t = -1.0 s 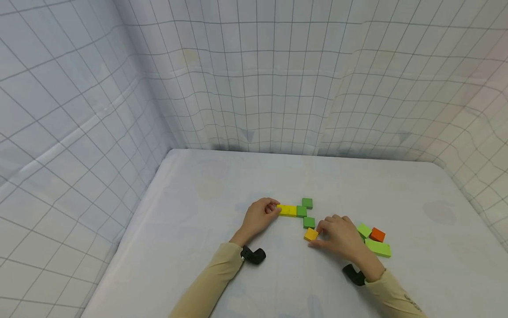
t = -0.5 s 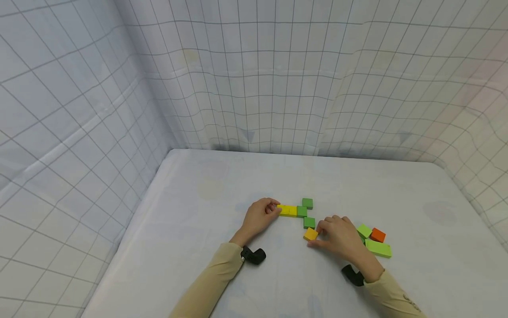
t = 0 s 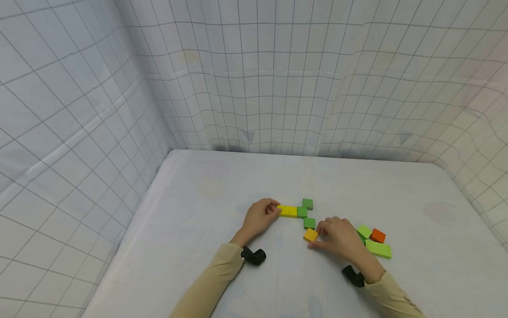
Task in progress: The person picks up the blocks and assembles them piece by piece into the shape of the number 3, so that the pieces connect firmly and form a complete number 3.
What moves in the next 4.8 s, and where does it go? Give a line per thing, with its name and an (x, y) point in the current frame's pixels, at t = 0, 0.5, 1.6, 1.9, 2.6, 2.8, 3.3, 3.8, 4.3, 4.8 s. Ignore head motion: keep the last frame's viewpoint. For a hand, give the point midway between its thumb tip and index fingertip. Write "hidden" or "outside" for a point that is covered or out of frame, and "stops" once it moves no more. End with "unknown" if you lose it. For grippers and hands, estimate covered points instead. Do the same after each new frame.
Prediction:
green rectangular block: hidden (344, 236) (342, 238) (340, 240) (338, 250) (336, 255) (321, 262) (312, 260) (300, 259) (291, 252)
right hand: (306, 241) (333, 225) (335, 236) (333, 236) (335, 246) (333, 250) (319, 261) (312, 262) (302, 261) (293, 253)

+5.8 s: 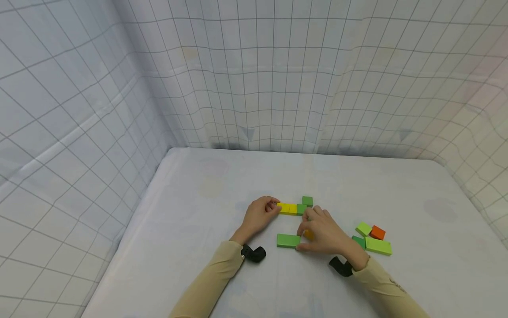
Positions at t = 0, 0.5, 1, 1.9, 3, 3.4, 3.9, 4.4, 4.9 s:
right hand: (290, 244) (289, 242) (291, 242) (291, 241) (292, 242) (292, 243) (292, 243) (308, 228) (346, 233)

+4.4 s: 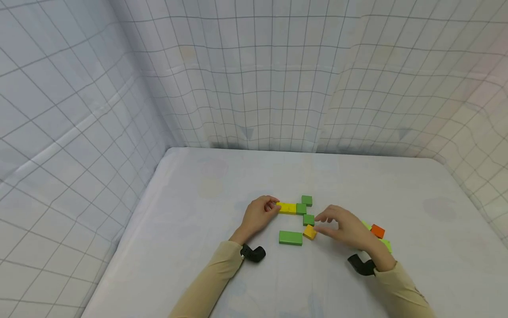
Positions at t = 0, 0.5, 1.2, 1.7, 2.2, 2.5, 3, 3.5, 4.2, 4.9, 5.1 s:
dark green square block: (359, 241) (359, 241) (347, 247) (338, 252) (320, 266) (303, 270) (284, 273) (273, 262) (269, 250) (270, 238) (271, 238)
right hand: (308, 227) (345, 233) (337, 246) (331, 250) (314, 262) (299, 268) (277, 271) (268, 261) (265, 245) (265, 235) (265, 235)

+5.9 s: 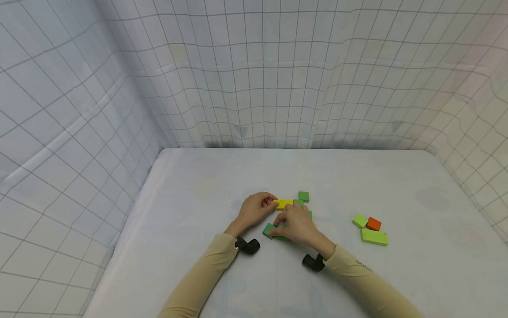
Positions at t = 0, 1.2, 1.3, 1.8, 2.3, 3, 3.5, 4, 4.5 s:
right hand: (264, 232) (264, 232) (264, 232) (264, 232) (265, 232) (320, 206) (371, 208) (371, 219) (370, 220)

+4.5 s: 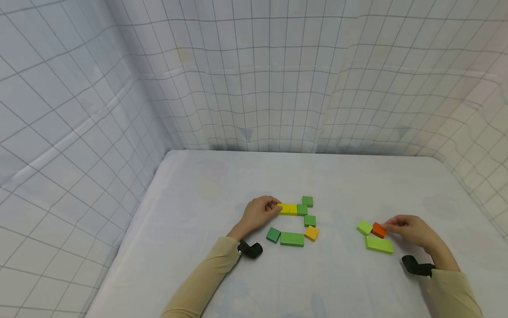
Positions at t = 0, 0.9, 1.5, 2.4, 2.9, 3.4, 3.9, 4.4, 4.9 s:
red-orange square block: (379, 230) (369, 213) (353, 204) (316, 188) (306, 188) stops
right hand: (375, 227) (363, 211) (348, 205) (311, 189) (301, 189) (301, 192) (301, 193) (302, 190) (330, 198)

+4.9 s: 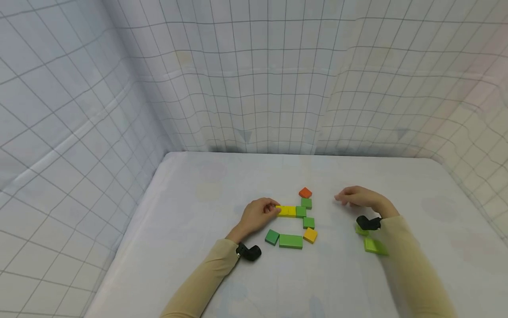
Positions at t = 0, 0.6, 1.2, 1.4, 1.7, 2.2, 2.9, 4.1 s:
lime green rectangular block: (376, 246) (376, 246) (370, 250) (362, 250) (356, 248) (348, 241) (335, 222) (330, 194)
right hand: (329, 200) (367, 231) (365, 245) (358, 246) (352, 244) (343, 240) (332, 224) (328, 195)

